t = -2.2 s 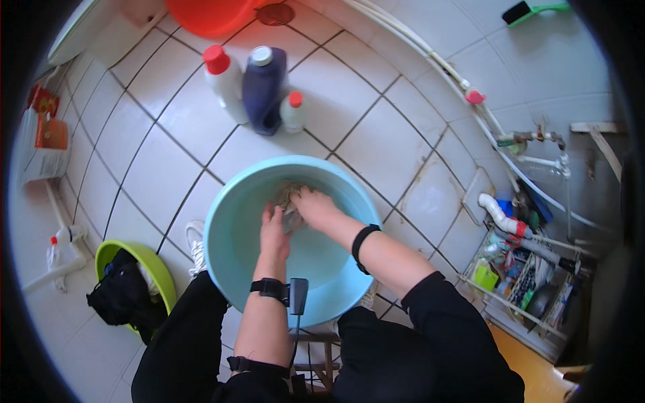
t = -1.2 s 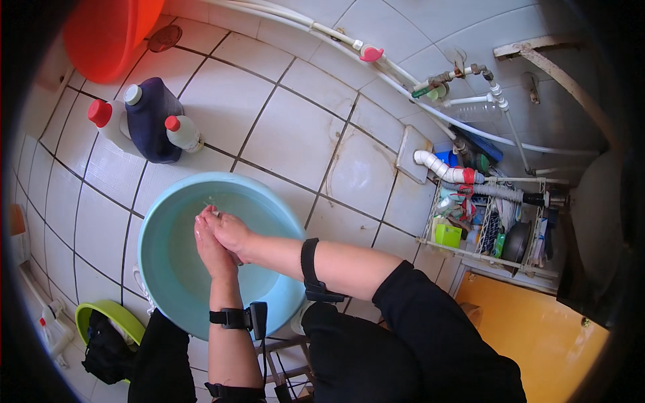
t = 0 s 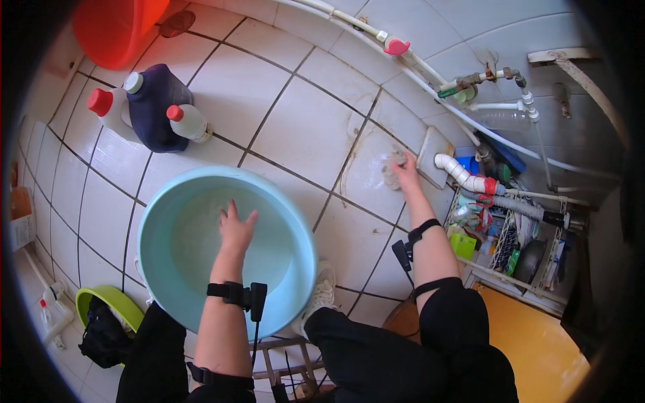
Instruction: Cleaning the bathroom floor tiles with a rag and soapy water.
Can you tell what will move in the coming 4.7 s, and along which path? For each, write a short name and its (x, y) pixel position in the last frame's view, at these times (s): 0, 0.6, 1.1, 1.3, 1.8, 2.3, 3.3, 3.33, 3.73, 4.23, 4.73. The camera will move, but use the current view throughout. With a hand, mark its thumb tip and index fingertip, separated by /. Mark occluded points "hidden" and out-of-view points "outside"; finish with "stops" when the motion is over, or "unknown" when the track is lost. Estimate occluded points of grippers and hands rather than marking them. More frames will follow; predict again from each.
beige rag: (393, 169) (386, 162) (328, 202) (349, 172) (355, 214) (322, 201) (377, 212) (370, 209) (362, 208) (359, 199) (354, 189)
light blue plastic basin: (226, 253) (233, 245) (201, 244) (192, 238) (186, 238) stops
left hand: (249, 211)/(228, 200) (295, 191)/(243, 174) (214, 157)/(173, 164) (187, 145)/(151, 157) (259, 185)/(230, 156) (284, 242)/(274, 217) (287, 239)/(276, 218) stops
right hand: (394, 159)/(402, 151) (384, 167)/(388, 156) (333, 211)/(330, 193) (356, 177)/(358, 161) (360, 226)/(358, 212) (329, 212)/(324, 196) (372, 223)/(373, 213) (366, 222)/(367, 212) (351, 217)/(353, 218) (346, 211)/(348, 211) (342, 205)/(342, 205)

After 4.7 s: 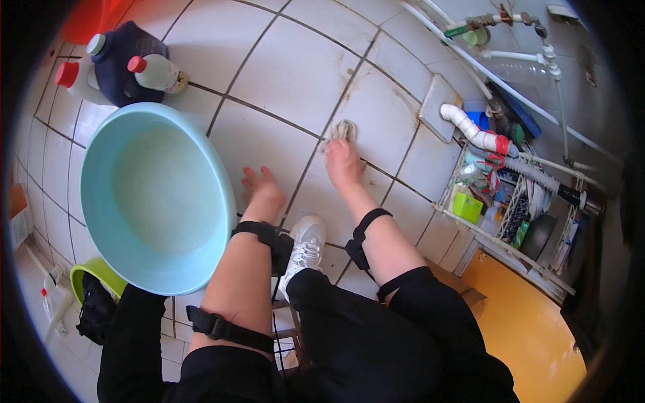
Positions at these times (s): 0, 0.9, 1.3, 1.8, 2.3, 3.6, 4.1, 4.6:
beige rag: (342, 135) (374, 186) (373, 184) (362, 177) (431, 174) (402, 135) (419, 126) (398, 88)
left hand: (268, 193)/(258, 171) (260, 190)/(249, 168) (265, 193)/(257, 167) (261, 194)/(255, 168) (266, 193)/(258, 170) (267, 195)/(259, 167) (276, 150)/(259, 114) (274, 164)/(265, 115)
right hand: (328, 154)/(328, 153) (364, 188)/(364, 188) (367, 189)/(369, 189) (356, 186)/(359, 180) (439, 171)/(445, 172) (395, 137)/(407, 128) (412, 124)/(421, 127) (396, 97)/(407, 89)

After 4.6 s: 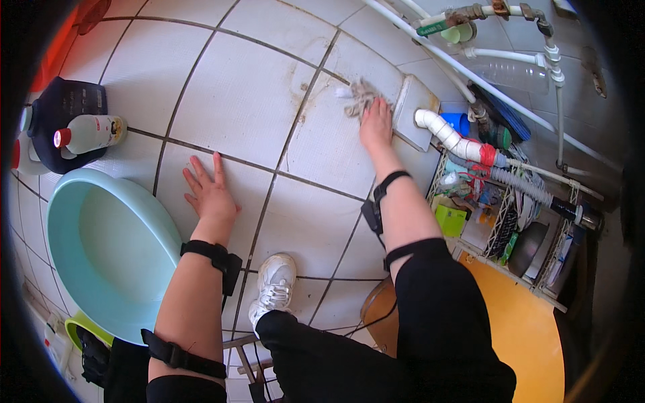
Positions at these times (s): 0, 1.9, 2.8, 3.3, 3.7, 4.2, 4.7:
beige rag: (364, 99) (293, 109) (296, 119) (285, 164) (309, 68) (314, 52) (317, 77)
left hand: (229, 208)/(211, 154) (223, 206)/(209, 154) (230, 206)/(213, 149) (211, 201)/(208, 156) (226, 208)/(209, 153) (214, 193)/(213, 152) (223, 206)/(210, 155)
right hand: (362, 110)/(374, 98) (286, 143)/(295, 118) (304, 134)/(303, 114) (299, 174)/(292, 153) (298, 88)/(312, 71) (310, 69)/(321, 52) (315, 98)/(322, 80)

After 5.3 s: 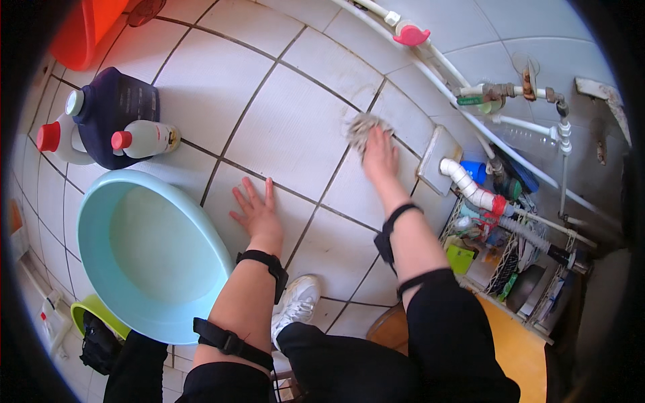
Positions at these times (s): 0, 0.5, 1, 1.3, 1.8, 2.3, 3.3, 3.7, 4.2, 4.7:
beige rag: (365, 132) (403, 128) (371, 90) (399, 98) (417, 129) (357, 186) (426, 243) (418, 224) (390, 196) (399, 174)
left hand: (260, 218)/(265, 181) (260, 220)/(262, 181) (276, 230)/(260, 181) (283, 232)/(264, 177) (280, 232)/(264, 179) (255, 224)/(252, 185) (240, 298)/(233, 274) (251, 248)/(248, 224) (290, 207)/(279, 185) (300, 211)/(283, 165)
right hand: (365, 142)/(370, 127) (397, 140)/(408, 130) (352, 97)/(363, 87) (397, 113)/(404, 100) (408, 145)/(417, 135) (355, 204)/(356, 189) (485, 237)/(489, 230) (474, 220)/(477, 212) (390, 199)/(399, 183) (398, 173)/(410, 160)

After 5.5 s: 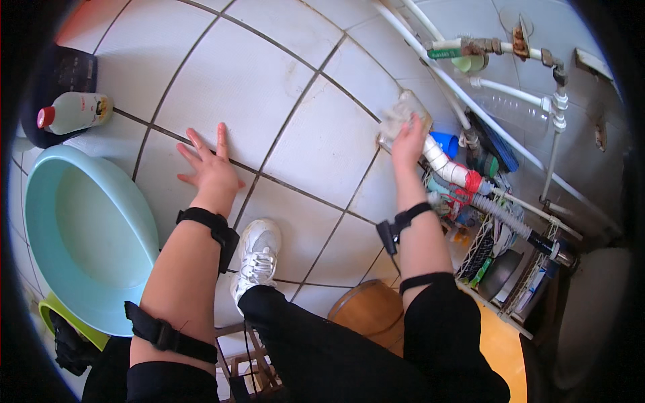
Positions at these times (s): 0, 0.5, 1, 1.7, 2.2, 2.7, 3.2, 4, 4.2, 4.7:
beige rag: (400, 119) (432, 118) (392, 95) (397, 103) (381, 140) (391, 142) (404, 185) (405, 204) (357, 177) (385, 202)
right hand: (404, 124)/(412, 112) (425, 116)/(429, 116) (396, 102)/(392, 88) (393, 96)/(409, 103) (382, 147)/(388, 141) (384, 136)/(387, 139) (397, 181)/(409, 180) (389, 205)/(402, 198) (343, 193)/(356, 179) (374, 197)/(388, 193)

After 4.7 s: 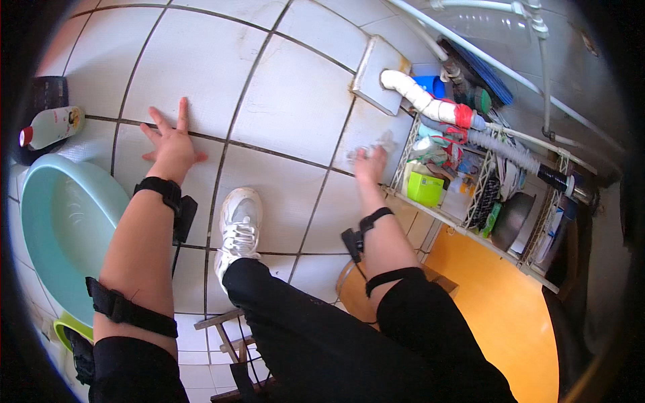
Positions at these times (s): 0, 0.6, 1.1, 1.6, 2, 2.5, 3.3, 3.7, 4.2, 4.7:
beige rag: (373, 152) (336, 151) (333, 164) (345, 151) (337, 161) (373, 123) (346, 122) (333, 199) (336, 139) (347, 122)
right hand: (359, 149)/(374, 143) (338, 159)/(342, 139) (346, 166)/(342, 146) (348, 152)/(346, 135) (345, 160)/(345, 141) (364, 119)/(380, 114) (339, 149)/(341, 131) (339, 197)/(342, 185) (336, 159)/(349, 143) (342, 128)/(358, 122)

